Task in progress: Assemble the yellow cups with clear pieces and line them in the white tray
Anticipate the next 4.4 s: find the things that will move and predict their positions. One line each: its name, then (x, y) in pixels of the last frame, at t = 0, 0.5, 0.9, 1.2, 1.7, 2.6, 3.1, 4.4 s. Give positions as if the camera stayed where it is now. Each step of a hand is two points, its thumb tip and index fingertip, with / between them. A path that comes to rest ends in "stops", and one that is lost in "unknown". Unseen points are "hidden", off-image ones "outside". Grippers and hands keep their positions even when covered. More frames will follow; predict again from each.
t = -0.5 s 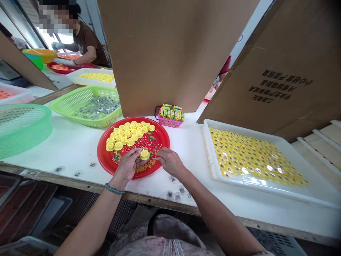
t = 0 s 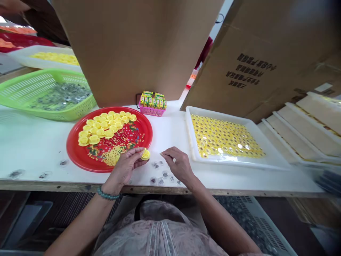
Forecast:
yellow plastic cup: (145, 154) (155, 165) (154, 165) (153, 165) (157, 167) (164, 167) (166, 165) (173, 172)
left hand: (144, 151)/(144, 149) (158, 162)/(157, 158) (156, 162)/(155, 158) (155, 162)/(154, 158) (159, 164)/(155, 162) (163, 162)/(165, 161) (165, 164)/(166, 161) (177, 178)/(170, 169)
right hand: (164, 154)/(161, 155) (169, 167)/(167, 167) (171, 166)/(170, 168) (172, 161)/(171, 155) (172, 167)/(171, 160) (177, 166)/(176, 160) (172, 164)/(171, 162) (178, 173)/(175, 169)

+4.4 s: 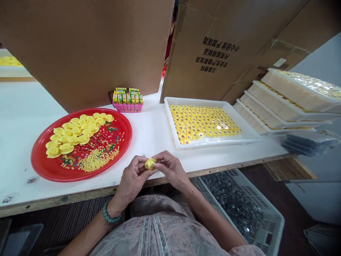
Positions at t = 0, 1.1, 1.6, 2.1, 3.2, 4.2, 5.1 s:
yellow plastic cup: (150, 164) (201, 138) hidden hidden hidden hidden hidden
yellow plastic cup: hidden hidden hidden hidden (98, 148) (100, 147) (111, 149)
left hand: (155, 169)/(149, 162) (144, 175)/(152, 171) (146, 165)/(145, 161) (84, 143)/(80, 141) (99, 147)/(101, 143) (101, 152)/(107, 143) (108, 149)/(110, 146)
right hand: (154, 164)/(151, 161) (197, 140)/(202, 140) (190, 134)/(190, 136) (131, 145)/(127, 147) (113, 149)/(97, 143) (109, 151)/(95, 144) (111, 152)/(108, 145)

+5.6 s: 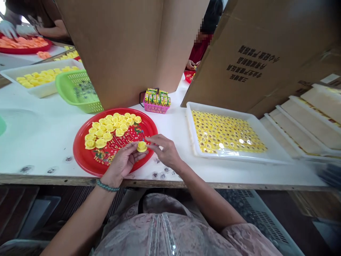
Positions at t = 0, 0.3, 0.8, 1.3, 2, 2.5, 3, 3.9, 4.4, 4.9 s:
yellow plastic cup: (142, 146) (143, 151) (141, 150) (140, 150) (145, 155) (146, 155) (145, 153) (151, 153) (155, 158) (159, 159)
left hand: (138, 146)/(139, 144) (143, 149)/(140, 147) (141, 146)/(139, 145) (140, 147)/(139, 146) (143, 150)/(145, 150) (146, 152)/(146, 150) (145, 150)/(145, 148) (155, 154)/(157, 149) (162, 162)/(163, 154) (163, 164)/(159, 153)
right hand: (151, 146)/(147, 141) (164, 158)/(160, 157) (166, 162)/(164, 162) (168, 152)/(168, 150) (161, 153)/(161, 147) (162, 150)/(161, 143) (158, 151)/(159, 150) (155, 152)/(156, 152) (160, 158)/(161, 157) (164, 160)/(163, 156)

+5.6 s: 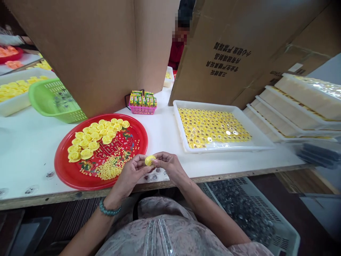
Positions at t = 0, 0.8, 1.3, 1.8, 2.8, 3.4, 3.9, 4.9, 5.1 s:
yellow plastic cup: (150, 161) (177, 159) (217, 142) hidden hidden hidden hidden hidden hidden
yellow plastic cup: hidden hidden hidden hidden (106, 147) (116, 148) (123, 154) (126, 156) (129, 156)
left hand: (154, 165)/(151, 160) (182, 163)/(172, 152) unknown
right hand: (153, 160)/(151, 159) (177, 161)/(176, 158) (215, 143)/(221, 145) unknown

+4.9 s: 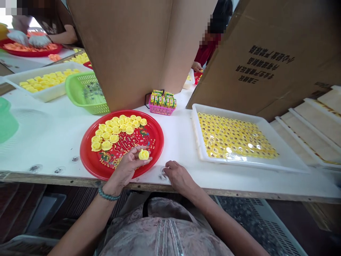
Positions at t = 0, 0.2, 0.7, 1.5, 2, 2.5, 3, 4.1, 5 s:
yellow plastic cup: (144, 154) (146, 155) (148, 156) (139, 154) (140, 154) (140, 155) (144, 156) (150, 159) (154, 163)
left hand: (150, 160)/(146, 148) (150, 157)/(148, 150) (147, 153)/(150, 149) (140, 150)/(142, 148) (141, 150)/(143, 148) (142, 151)/(143, 149) (145, 152)/(145, 150) (149, 154)/(152, 151) (160, 168)/(159, 155)
right hand: (168, 173)/(165, 176) (169, 169)/(167, 170) (156, 154)/(152, 156) (144, 152)/(141, 155) (148, 153)/(145, 157) (148, 153)/(145, 155) (171, 152)/(166, 150) (167, 160)/(167, 155) (158, 163)/(156, 162)

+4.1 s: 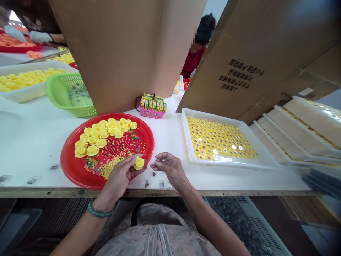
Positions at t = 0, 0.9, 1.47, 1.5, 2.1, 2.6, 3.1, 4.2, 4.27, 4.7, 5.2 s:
yellow plastic cup: (139, 164) (144, 167) (149, 169) (150, 169) (169, 169) (230, 154) hidden hidden hidden hidden hidden
yellow plastic cup: hidden hidden hidden hidden hidden hidden hidden (101, 143) (102, 143) (122, 148) (135, 157)
left hand: (138, 158)/(141, 155) (150, 172)/(149, 159) (155, 172)/(151, 164) (155, 172)/(150, 163) (175, 173)/(165, 155) (163, 167)/(162, 162) (155, 164)/(150, 160) (103, 142)/(100, 139) (104, 143)/(101, 140) (127, 149)/(124, 141) (138, 152)/(139, 151)
right hand: (157, 163)/(157, 158) (148, 167)/(145, 167) (152, 169)/(150, 165) (152, 169)/(150, 165) (169, 171)/(168, 167) (228, 151)/(230, 153) unknown

